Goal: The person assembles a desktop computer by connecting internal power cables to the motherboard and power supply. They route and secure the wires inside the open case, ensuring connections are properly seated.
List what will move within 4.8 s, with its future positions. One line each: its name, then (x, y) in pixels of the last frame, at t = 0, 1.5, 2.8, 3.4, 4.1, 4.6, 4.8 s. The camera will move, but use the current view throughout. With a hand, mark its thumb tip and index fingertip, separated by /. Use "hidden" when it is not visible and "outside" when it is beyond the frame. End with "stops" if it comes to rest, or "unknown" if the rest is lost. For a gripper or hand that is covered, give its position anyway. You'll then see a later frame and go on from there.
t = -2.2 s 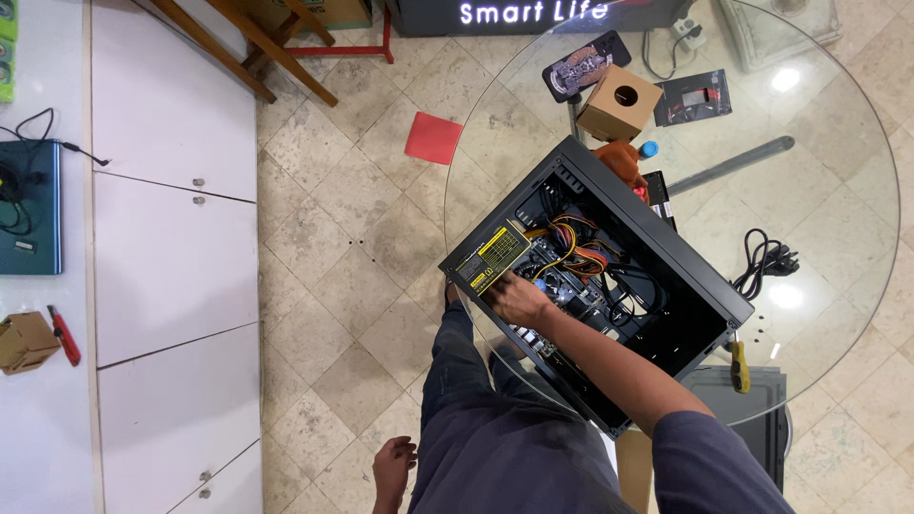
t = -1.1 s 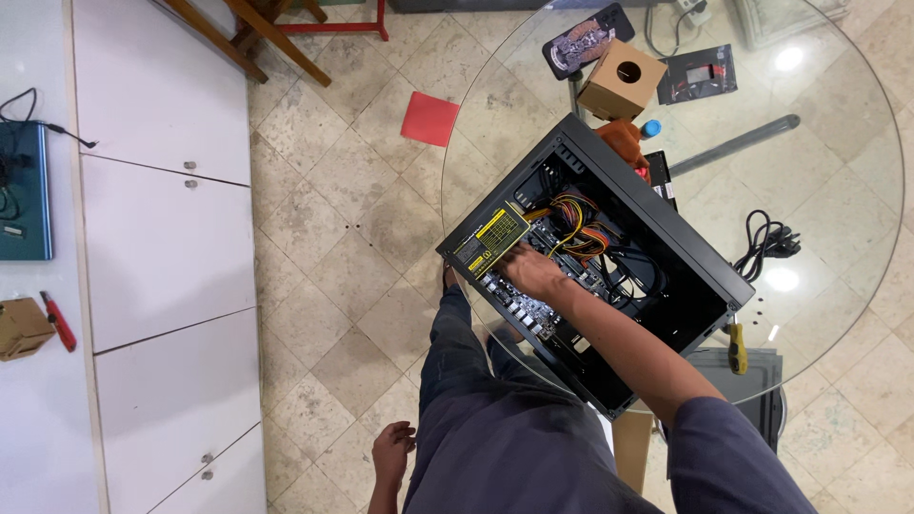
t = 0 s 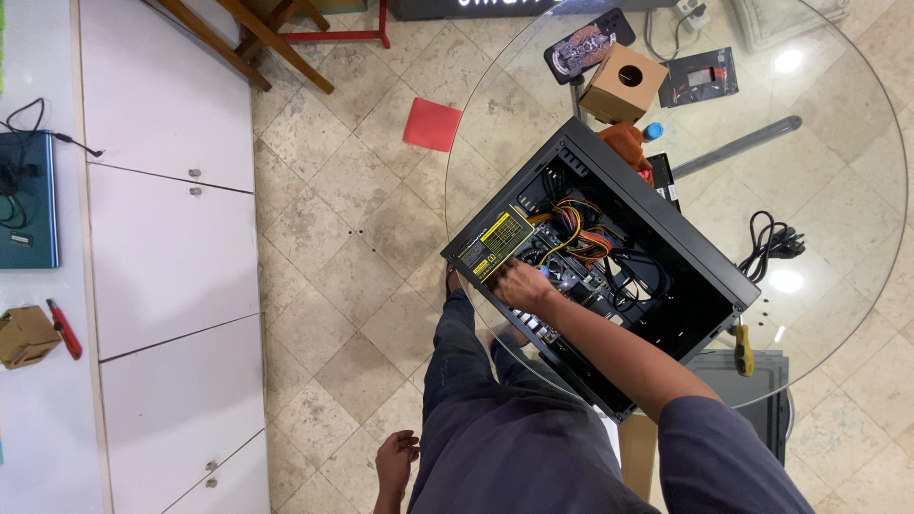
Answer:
yellow and black power cable: (563, 244) (567, 245) (569, 245) (568, 244) (569, 244) (587, 256) (581, 256)
left hand: (410, 450)/(415, 432) (410, 451)/(414, 434) (410, 451)/(416, 433) (411, 453)/(418, 431) (410, 443)/(417, 427) (423, 390)/(425, 379) (424, 388)/(424, 374)
right hand: (518, 297)/(511, 293) (502, 296)/(514, 298) (508, 286)/(499, 281) (512, 290)/(502, 283) (502, 289)/(500, 276) (551, 292)/(551, 286) (550, 295)/(539, 288)

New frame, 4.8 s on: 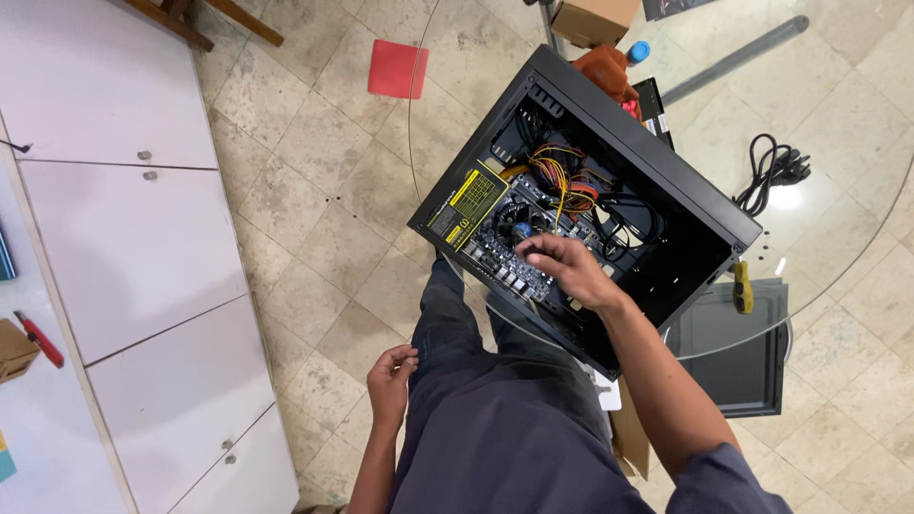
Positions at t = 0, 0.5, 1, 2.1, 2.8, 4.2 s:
yellow and black power cable: (560, 208) (557, 219) (538, 244) (547, 193) stops
left hand: (411, 360)/(410, 347) (531, 276)/(526, 263) (496, 298)/(489, 285) (410, 398)/(404, 388) (417, 407)/(412, 399) (517, 247)/(527, 232)
right hand: (529, 256)/(516, 249) (536, 271)/(519, 240) (552, 304)/(549, 297) (505, 256)/(511, 251) (507, 246)/(513, 246) (548, 245)/(540, 237)

